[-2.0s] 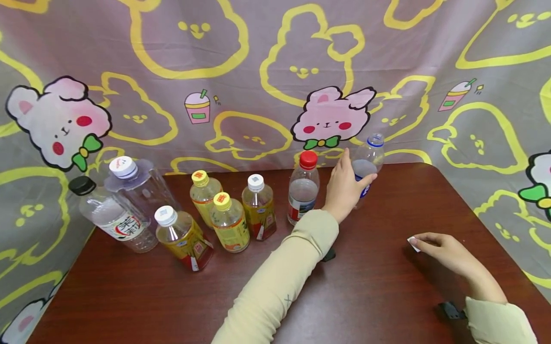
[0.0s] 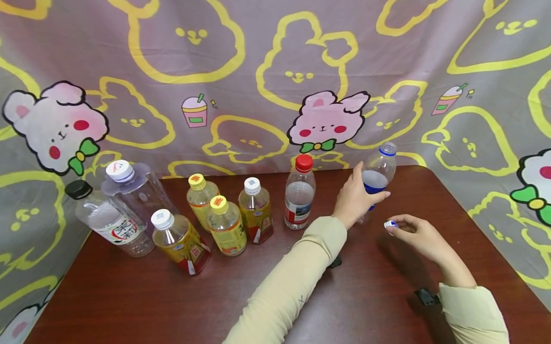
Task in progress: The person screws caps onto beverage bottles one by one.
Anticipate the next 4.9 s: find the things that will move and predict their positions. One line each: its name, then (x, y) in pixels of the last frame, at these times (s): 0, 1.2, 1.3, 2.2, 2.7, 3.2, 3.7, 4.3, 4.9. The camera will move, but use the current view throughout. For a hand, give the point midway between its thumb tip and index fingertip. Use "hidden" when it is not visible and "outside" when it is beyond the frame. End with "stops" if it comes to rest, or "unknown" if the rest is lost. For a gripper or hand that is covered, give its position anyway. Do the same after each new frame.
clear bottle with blue label: (374, 184) (339, 206) (330, 211) (271, 233) (269, 235) stops
blue and white bottle cap: (391, 226) (390, 215) (387, 213) (324, 200) (285, 195) (269, 202) stops
left hand: (375, 176) (340, 203) (331, 207) (273, 228) (271, 231) stops
right hand: (387, 226) (388, 213) (386, 212) (317, 200) (281, 196) (264, 203) (264, 205) (261, 205) (265, 206)

